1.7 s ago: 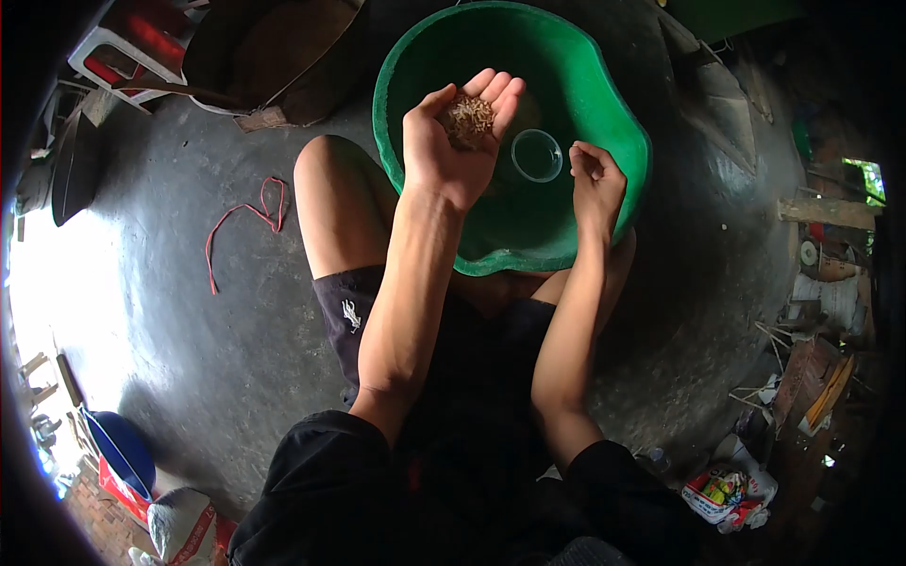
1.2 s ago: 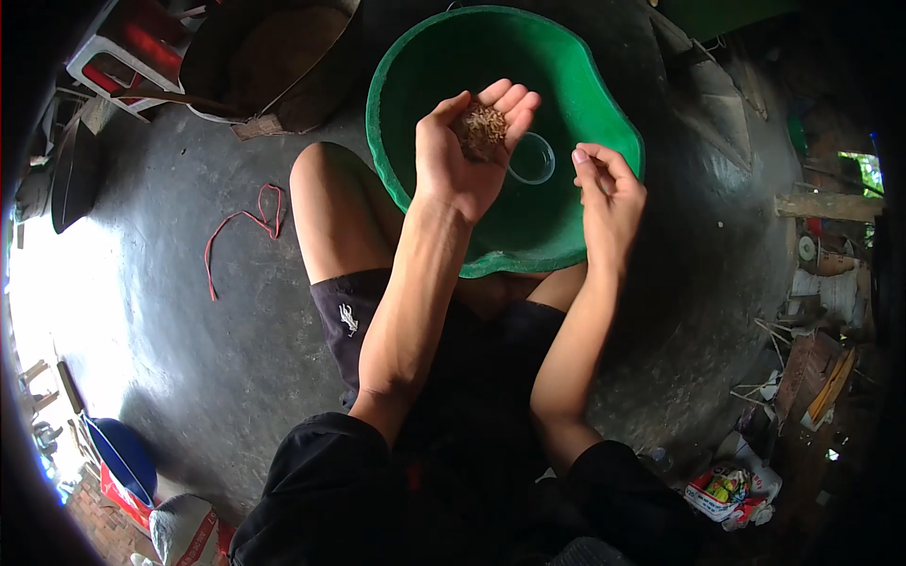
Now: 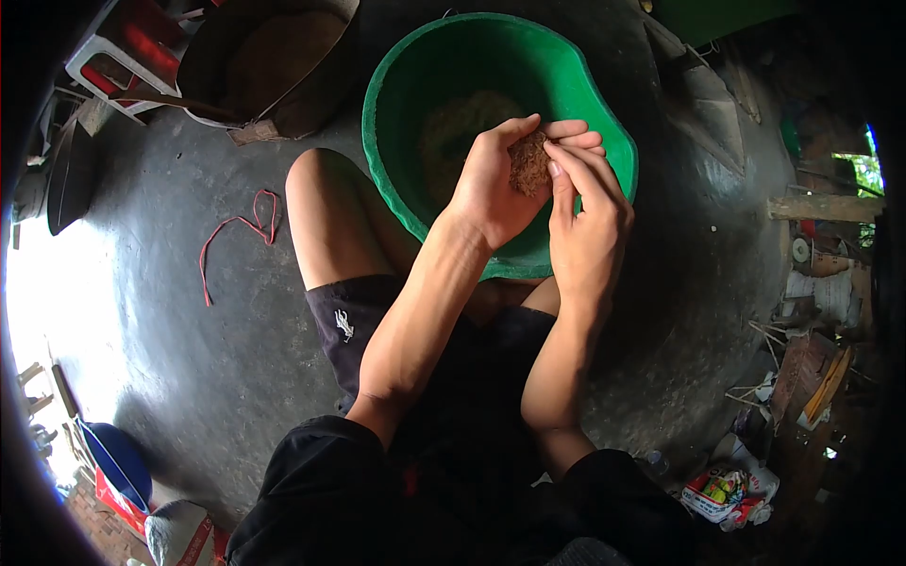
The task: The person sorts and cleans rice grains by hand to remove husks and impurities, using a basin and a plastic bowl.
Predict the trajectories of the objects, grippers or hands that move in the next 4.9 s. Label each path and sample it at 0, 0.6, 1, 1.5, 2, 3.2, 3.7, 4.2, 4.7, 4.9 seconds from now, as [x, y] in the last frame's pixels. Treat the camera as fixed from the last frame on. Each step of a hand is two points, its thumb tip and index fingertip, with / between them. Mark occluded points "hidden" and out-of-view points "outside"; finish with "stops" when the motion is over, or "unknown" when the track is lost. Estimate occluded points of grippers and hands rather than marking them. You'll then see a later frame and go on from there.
handful of brown rice grains: [529, 161] [521, 158] [521, 157] [441, 128] [441, 128] [478, 136] [519, 154] [522, 162] [516, 154] [495, 144]
left hand: [532, 120]/[585, 127] [515, 125]/[557, 118] [509, 122]/[551, 114] [425, 99]/[459, 78] [423, 98]/[457, 77] [465, 103]/[505, 89] [520, 124]/[567, 112] [528, 120]/[573, 116] [504, 111]/[548, 107] [484, 105]/[525, 97]
right hand: [558, 168]/[555, 144] [563, 155]/[556, 146] [570, 154]/[559, 144] [563, 158]/[559, 153] [564, 160]/[562, 153] [576, 158]/[576, 149] [525, 175]/[536, 149] [536, 161]/[540, 150] [581, 156]/[565, 140] [577, 152]/[564, 141]

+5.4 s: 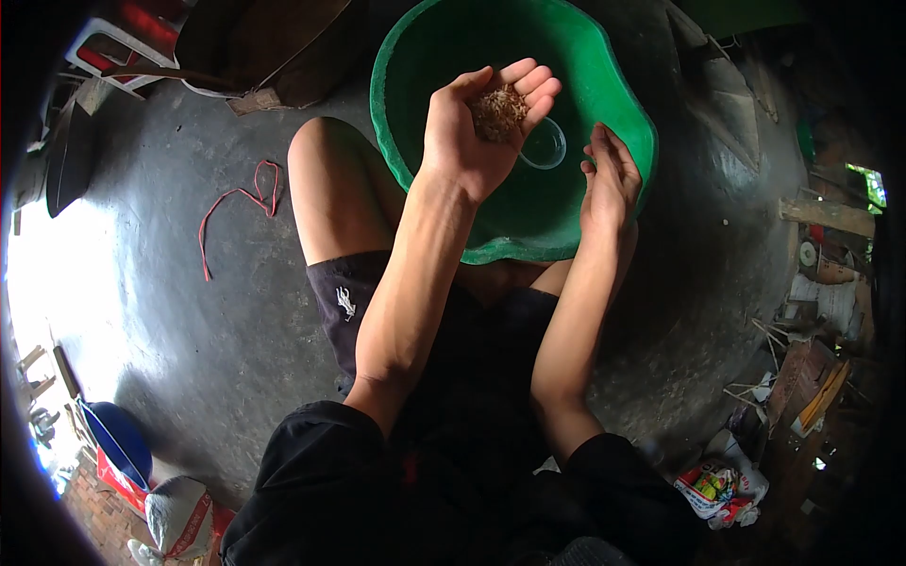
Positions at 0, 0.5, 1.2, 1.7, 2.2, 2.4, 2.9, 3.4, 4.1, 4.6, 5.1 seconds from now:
handful of brown rice grains: [498, 112] [504, 114] [540, 122] [540, 130] [539, 134] [538, 133] [538, 133] [506, 118] [499, 116] [493, 114] [537, 132]
left hand: [486, 72]/[529, 63] [489, 73]/[536, 66] [535, 86]/[587, 83] [543, 90]/[589, 92] [531, 91]/[576, 86] [529, 91]/[573, 86] [529, 90]/[572, 86] [493, 81]/[532, 72] unknown
right hand: [597, 128]/[597, 124] [594, 135]/[600, 128] [544, 155]/[559, 129] [556, 144]/[557, 132] [583, 139]/[572, 121] [580, 135]/[570, 119] [580, 134]/[575, 118] [583, 133]/[579, 121] [581, 145]/[576, 130] [576, 145]/[581, 125] [567, 152]/[574, 126]

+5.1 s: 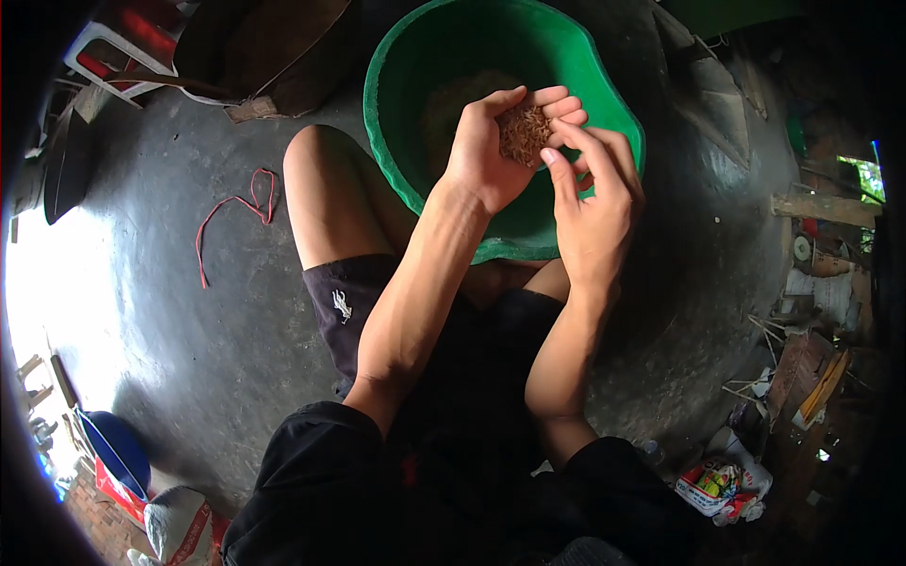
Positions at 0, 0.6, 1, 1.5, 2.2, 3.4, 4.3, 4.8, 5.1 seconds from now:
handful of brown rice grains: [524, 133] [527, 140] [532, 140] [476, 117] [453, 109] [536, 133] [540, 145] stops
left hand: [518, 92]/[562, 92] [532, 102]/[577, 103] [526, 102]/[568, 101] [466, 80]/[503, 70] [439, 76]/[474, 60] [535, 103]/[580, 106] [529, 105]/[571, 105] stops
right hand: [552, 150]/[558, 124] [543, 138]/[541, 129] [580, 139]/[571, 120] [582, 133]/[575, 120] [570, 141]/[573, 127] [541, 155]/[539, 141] [592, 139]/[579, 127] [593, 140]/[574, 128] [570, 145]/[557, 138]

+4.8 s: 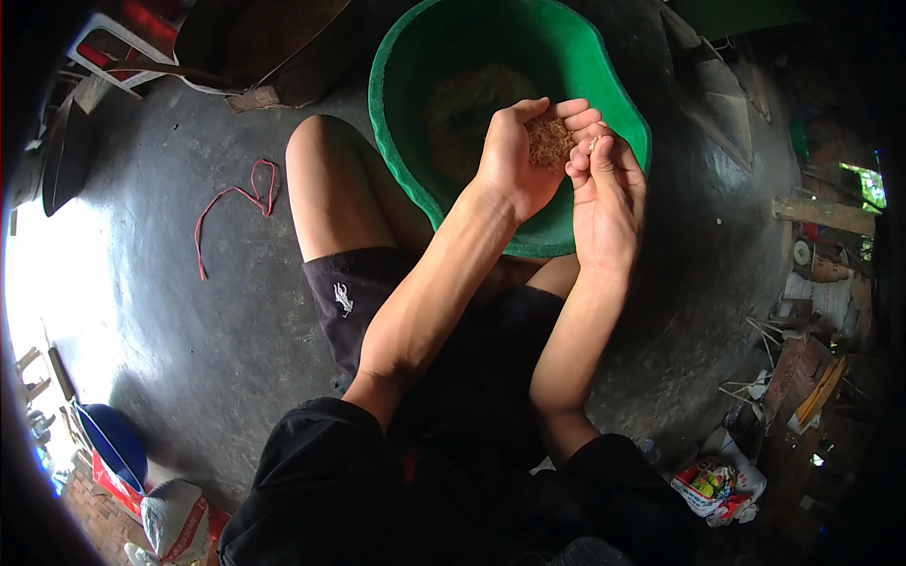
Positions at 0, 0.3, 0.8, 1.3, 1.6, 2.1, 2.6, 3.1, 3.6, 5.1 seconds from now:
handful of brown rice grains: [549, 143] [547, 142] [516, 122] [479, 110] [510, 120] [538, 131] [543, 130] [533, 126] hidden [534, 135]
left hand: [541, 102]/[584, 104] [538, 105]/[579, 105] [504, 86]/[542, 80] [466, 78]/[502, 65] [499, 84]/[538, 78] [532, 92]/[583, 91] [530, 89]/[582, 86] [516, 87]/[562, 79] unknown
right hand: [604, 139]/[585, 126] [581, 143]/[567, 135] [585, 136]/[572, 126] [574, 132]/[570, 125] [584, 132]/[581, 123] [555, 161]/[556, 138] [576, 148]/[575, 129] [585, 139]/[578, 124] [575, 138]/[569, 133] [587, 137]/[582, 123]

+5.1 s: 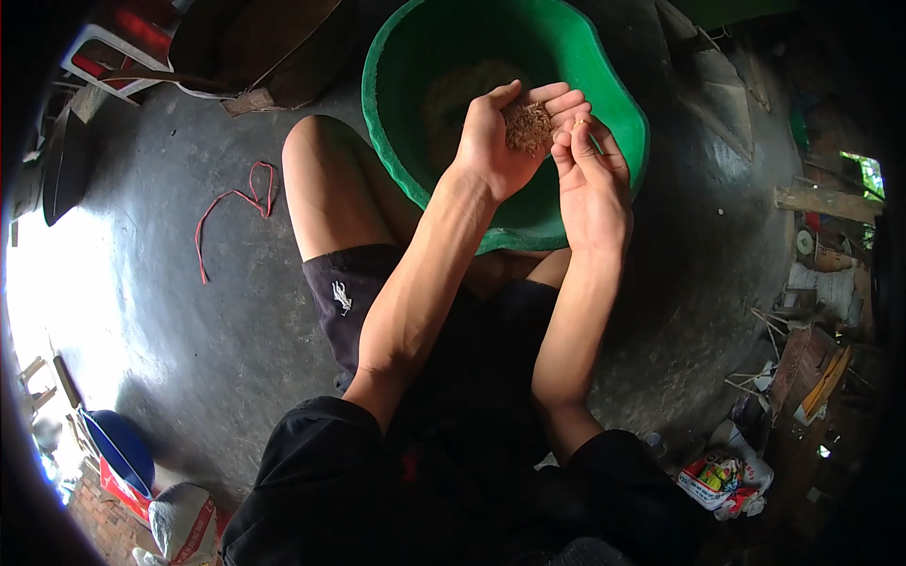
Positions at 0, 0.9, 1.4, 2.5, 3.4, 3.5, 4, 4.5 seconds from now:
handful of brown rice grains: [528, 127] [527, 130] [525, 130] [495, 117] [535, 141] [534, 139] [535, 127] [534, 127]
left hand: [515, 86]/[567, 86] [514, 90]/[563, 91] [513, 93]/[558, 92] [478, 83]/[523, 75] [529, 95]/[572, 111] [532, 96]/[574, 110] [523, 88]/[573, 82] [520, 89]/[569, 82]
right hand: [580, 127]/[575, 113] [575, 124]/[564, 111] [556, 125]/[545, 115] [572, 125]/[569, 122] [564, 131]/[559, 112] [560, 131]/[557, 114] [584, 130]/[576, 114] [586, 130]/[570, 112]

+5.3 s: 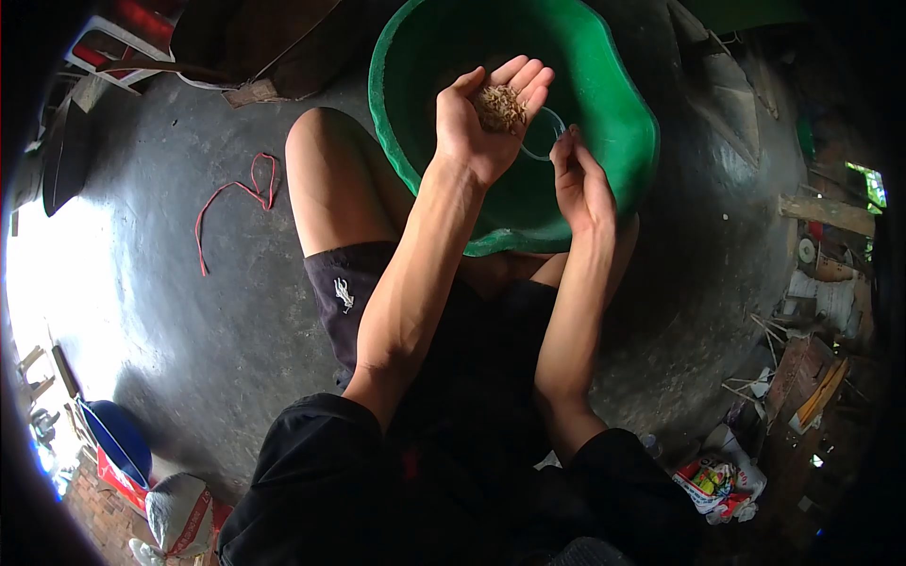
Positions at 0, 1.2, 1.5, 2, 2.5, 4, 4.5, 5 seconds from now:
handful of brown rice grains: [500, 108] [517, 111] [533, 116] [544, 118] [553, 130] [475, 91] [474, 92] [484, 94]
left hand: [481, 73]/[523, 58] [501, 69]/[549, 59] [517, 68]/[575, 64] [536, 76]/[589, 76] [539, 85]/[588, 79] [456, 48]/[503, 33] [461, 51]/[503, 34] [469, 54]/[515, 40]
right hand: [577, 138]/[570, 127] [606, 132]/[604, 120] [563, 142]/[575, 108] [565, 138]/[569, 116] [607, 137]/[603, 120] [580, 138]/[578, 133] [583, 138]/[577, 124] [572, 141]/[582, 121]

